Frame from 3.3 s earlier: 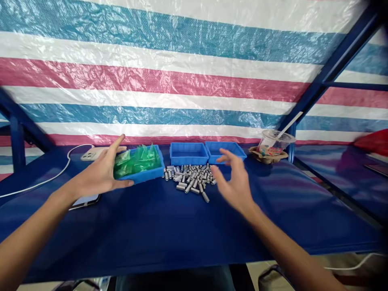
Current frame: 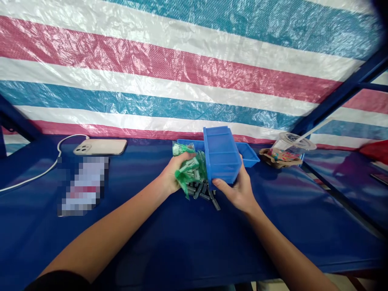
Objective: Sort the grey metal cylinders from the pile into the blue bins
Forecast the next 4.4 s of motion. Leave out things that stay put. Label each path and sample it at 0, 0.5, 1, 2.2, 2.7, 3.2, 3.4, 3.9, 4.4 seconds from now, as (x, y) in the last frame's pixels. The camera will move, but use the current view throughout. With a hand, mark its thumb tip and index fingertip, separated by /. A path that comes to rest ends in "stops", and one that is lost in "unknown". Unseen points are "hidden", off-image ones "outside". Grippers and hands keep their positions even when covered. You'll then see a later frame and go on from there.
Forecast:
blue plastic bin: (222, 154) (231, 158) (256, 145) (149, 146) stops
bunch of small green plastic bags: (190, 168) (192, 181) (189, 165) (183, 177) (179, 179) (184, 189) (181, 197) (184, 175) (187, 190)
left hand: (196, 154)/(197, 156) (192, 180)/(189, 155) (191, 186)/(180, 153) (175, 194)/(178, 176) (188, 189)/(188, 170) (202, 250)/(210, 231) (229, 267)/(240, 256) (207, 223)/(224, 221) (177, 197)/(180, 173)
right hand: (212, 179)/(229, 145) (231, 170)/(231, 153) (252, 159)/(251, 158) (150, 138)/(155, 142) (215, 153)/(216, 145) (215, 159)/(212, 152) (218, 160)/(213, 151) (210, 198)/(211, 171) (200, 200)/(200, 176)

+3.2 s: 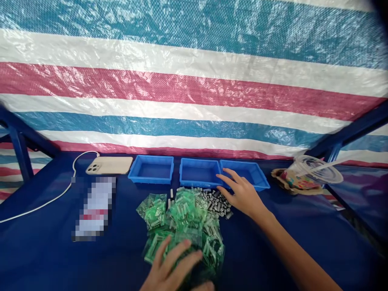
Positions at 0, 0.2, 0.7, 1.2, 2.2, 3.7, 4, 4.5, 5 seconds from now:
small green bag of metal parts: hidden hidden hidden hidden hidden hidden (183, 190) (200, 168) (195, 165)
left hand: outside/(208, 275) outside (204, 273)/(222, 272) (177, 228)/(182, 202) (172, 183)/(176, 168) (177, 189)/(182, 184) (178, 185)/(184, 177) (196, 167)/(197, 164) (189, 158)/(190, 162)
right hand: (219, 186)/(216, 175) (222, 188)/(218, 177) (212, 231)/(214, 202) (201, 231)/(202, 203) (209, 183)/(209, 170) (198, 201)/(190, 190) (200, 205)/(188, 194) (205, 165)/(206, 149) (202, 165)/(202, 171)

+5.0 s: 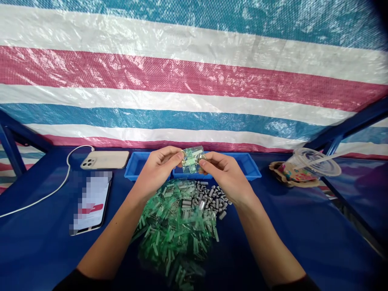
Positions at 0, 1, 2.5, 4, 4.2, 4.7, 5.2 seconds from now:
small green bag of metal parts: (192, 160) (193, 160) (198, 166) (196, 162) (197, 162) (198, 162) (194, 169)
left hand: (185, 153)/(186, 157) (186, 158)/(184, 155) (181, 153)/(185, 148) (182, 156)/(183, 162) (186, 159)/(183, 148) (192, 167)/(185, 168) (188, 167)/(194, 167)
right hand: (199, 161)/(200, 166) (188, 173)/(194, 153) (212, 158)/(211, 149) (212, 157)/(211, 165) (213, 156)/(211, 166) (198, 174)/(203, 149) (199, 175)/(192, 158)

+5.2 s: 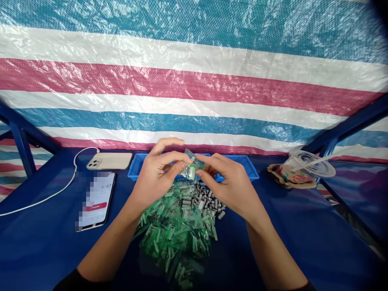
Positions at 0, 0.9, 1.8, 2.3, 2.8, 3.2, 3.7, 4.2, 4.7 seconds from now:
small green bag of metal parts: (192, 166) (188, 167) (190, 160) (188, 163) (188, 158) (186, 153) (178, 169) (197, 161) (189, 167)
left hand: (187, 164)/(192, 163) (180, 158)/(188, 156) (181, 161)/(183, 157) (183, 160)/(180, 158) (180, 154)/(183, 148) (182, 156)/(180, 139) (195, 169)/(194, 162) (191, 163)/(187, 167) (127, 136)/(128, 143)
right hand: (197, 171)/(191, 157) (197, 169)/(195, 167) (201, 163)/(201, 164) (200, 170)/(197, 171) (202, 164)/(198, 163) (200, 169)/(191, 166) (185, 169)/(186, 156) (200, 161)/(205, 164) (193, 161)/(198, 158)

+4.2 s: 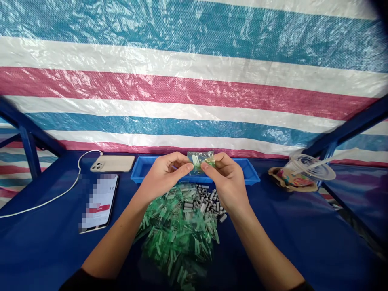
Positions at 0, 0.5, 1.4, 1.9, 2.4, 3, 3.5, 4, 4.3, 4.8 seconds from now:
small green bag of metal parts: (200, 162) (191, 168) (161, 164) (147, 162) (147, 162) (147, 162) (147, 162) (147, 162) hidden hidden
small green bag of metal parts: hidden hidden hidden (189, 183) (190, 169) (196, 153) (189, 152) (185, 148) (184, 150) (193, 152)
left hand: (193, 165)/(189, 169) (133, 139)/(133, 145) (167, 153)/(168, 142) (188, 165)/(192, 162) (185, 164)/(185, 168) (185, 156)/(188, 148) (180, 154)/(182, 150) (178, 146)/(188, 155) (177, 151)/(177, 150) (166, 152)/(174, 149)
right hand: (202, 162)/(206, 165) (195, 163)/(199, 160) (185, 194)/(187, 182) (195, 184)/(196, 175) (201, 162)/(202, 156) (200, 149)/(209, 137) (198, 153)/(195, 154) (201, 158)/(191, 153) (198, 156)/(190, 154) (199, 152)/(200, 150)

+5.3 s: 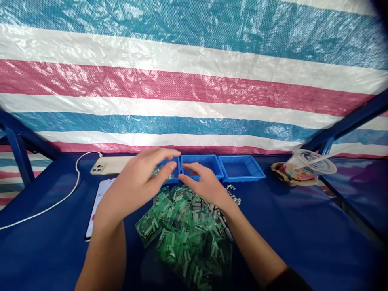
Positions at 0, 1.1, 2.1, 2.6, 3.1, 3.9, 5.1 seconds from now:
small green bag of metal parts: hidden (185, 152) (194, 156) (200, 152) (194, 157) (190, 163) (171, 174)
left hand: (175, 165)/(182, 153) (184, 154)/(183, 155) (187, 153)/(187, 154) (190, 159)/(195, 162) (189, 160)/(191, 153) (189, 156)/(193, 156) (197, 249)/(201, 239)
right hand: (180, 175)/(180, 164) (200, 159)/(188, 162) (214, 155)/(207, 150) (213, 158)/(219, 140) (210, 157)/(199, 160) (204, 165)/(196, 162) (200, 173)/(193, 166)

